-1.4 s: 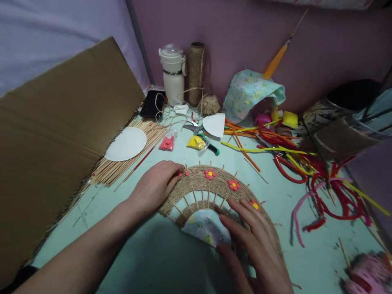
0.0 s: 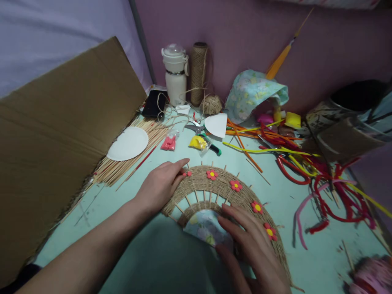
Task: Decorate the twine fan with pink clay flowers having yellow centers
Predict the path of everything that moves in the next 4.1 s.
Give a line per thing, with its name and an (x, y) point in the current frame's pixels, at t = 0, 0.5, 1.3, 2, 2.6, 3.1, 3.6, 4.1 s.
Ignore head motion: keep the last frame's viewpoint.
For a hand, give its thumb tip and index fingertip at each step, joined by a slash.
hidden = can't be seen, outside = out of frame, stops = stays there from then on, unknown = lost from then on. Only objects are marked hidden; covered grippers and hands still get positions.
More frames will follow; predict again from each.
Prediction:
left hand: (184, 175)/(188, 162) (185, 174)/(186, 175) (176, 185)/(186, 172) (176, 182)/(185, 171) (157, 144)/(159, 139) (169, 141)/(170, 143) (165, 136)/(164, 133) (158, 137)/(160, 131)
right hand: (223, 242)/(218, 221) (223, 242)/(218, 221) (221, 247)/(216, 226) (218, 250)/(214, 228) (218, 260)/(214, 235) (215, 265)/(212, 241) (212, 259)/(208, 238) (209, 256)/(207, 238)

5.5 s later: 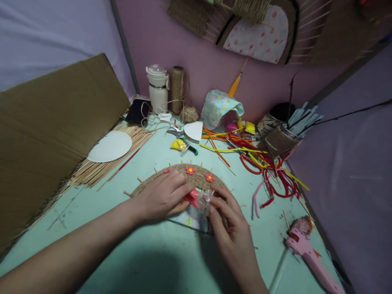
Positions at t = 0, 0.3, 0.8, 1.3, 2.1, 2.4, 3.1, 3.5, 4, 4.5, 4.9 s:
plastic bag of pink clay: (197, 198) (197, 197) (199, 203) (199, 204) (151, 153) (151, 159) stops
small pink clay petal: hidden hidden hidden hidden (211, 202) (193, 194) (194, 192) (192, 191) (197, 201) (198, 204) (202, 213)
left hand: (190, 199)/(194, 189) (190, 197)/(193, 188) (194, 201)/(190, 196) (194, 201)/(189, 199) (158, 158)/(152, 149) (190, 183)/(201, 186) (197, 196)/(196, 189) (198, 191)/(198, 188) (199, 201)/(199, 197) (202, 208)/(197, 202) (204, 216)/(201, 211)
right hand: (211, 207)/(203, 201) (206, 209)/(201, 210) (204, 208)/(199, 207) (201, 210)/(197, 210) (208, 207)/(209, 203) (205, 212)/(203, 199) (198, 214)/(193, 195) (207, 211)/(202, 198) (203, 211)/(202, 201) (205, 210)/(201, 203) (204, 213)/(206, 215)

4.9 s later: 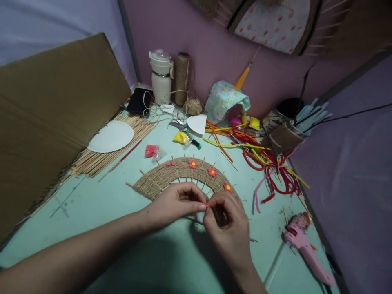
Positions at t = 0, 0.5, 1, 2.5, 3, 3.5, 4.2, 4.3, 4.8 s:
small pink clay petal: (206, 207) (195, 207) hidden (185, 179) (188, 185) hidden hidden hidden hidden
left hand: (208, 209)/(205, 204) (202, 219)/(202, 207) (124, 124)/(129, 124) (186, 177)/(187, 174) (191, 183)/(186, 180) (191, 186)/(192, 176) (193, 214)/(198, 202) (193, 212)/(197, 202) (194, 200)/(194, 204)
right hand: (207, 206)/(209, 208) (214, 186)/(220, 189) (154, 143)/(153, 146) (191, 187)/(186, 179) (193, 187)/(189, 186) (217, 173)/(216, 177) (149, 149)/(152, 153) (151, 148)/(152, 153) (154, 148)/(149, 151)

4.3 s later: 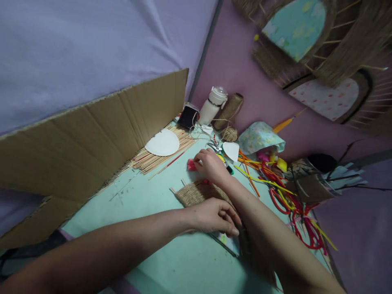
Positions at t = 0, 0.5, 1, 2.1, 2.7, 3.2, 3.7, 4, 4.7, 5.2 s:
left hand: (241, 236)/(241, 227) (242, 225)/(237, 228) (225, 195)/(233, 199) (216, 171)/(237, 182) (211, 169)/(232, 178) (209, 165)/(232, 172) (211, 169)/(236, 180) (211, 168)/(236, 179) (211, 169)/(236, 181) (214, 171)/(238, 185)
right hand: (196, 161)/(195, 165) (199, 161)/(192, 163) (241, 173)/(232, 170) (233, 222)/(245, 200) (193, 248)/(216, 197) (193, 250)/(217, 201) (189, 253)/(212, 204) (191, 249)/(216, 203) (192, 260)/(215, 204) (205, 251)/(232, 201)

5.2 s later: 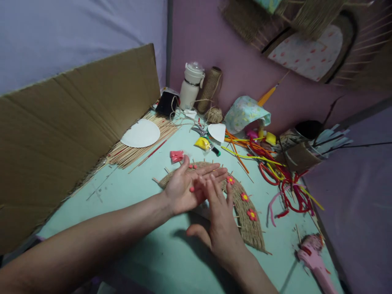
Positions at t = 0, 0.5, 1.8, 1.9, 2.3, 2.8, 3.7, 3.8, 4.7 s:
small pink clay petal: (192, 189) (194, 190) (193, 165) (194, 168) (198, 169) (199, 169) (198, 167) stops
left hand: (192, 155)/(219, 165) (191, 156)/(218, 165) (196, 167)/(197, 152) (196, 170)/(197, 155) (197, 170)/(203, 158) (198, 170)/(203, 156) (196, 169)/(201, 155) (195, 170)/(200, 155) (190, 170)/(196, 164)
right hand: (184, 233)/(207, 181) (182, 232)/(197, 188) (236, 208)/(246, 190) (237, 209)/(244, 191) (234, 211)/(236, 197) (234, 213)/(233, 200) (232, 210)/(230, 202) (231, 207)/(229, 198) (207, 186)/(199, 167)

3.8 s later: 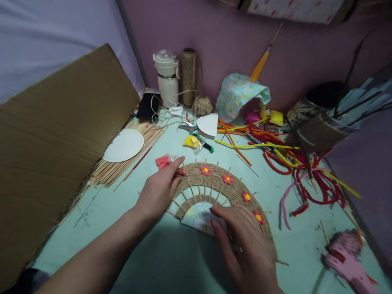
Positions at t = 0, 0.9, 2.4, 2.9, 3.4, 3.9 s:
left hand: (181, 176)/(185, 159) (174, 179)/(182, 169) (175, 182)/(186, 173) stops
right hand: (219, 221)/(213, 212) (197, 193)/(186, 172) (194, 192)/(189, 171) (194, 192)/(191, 170) stops

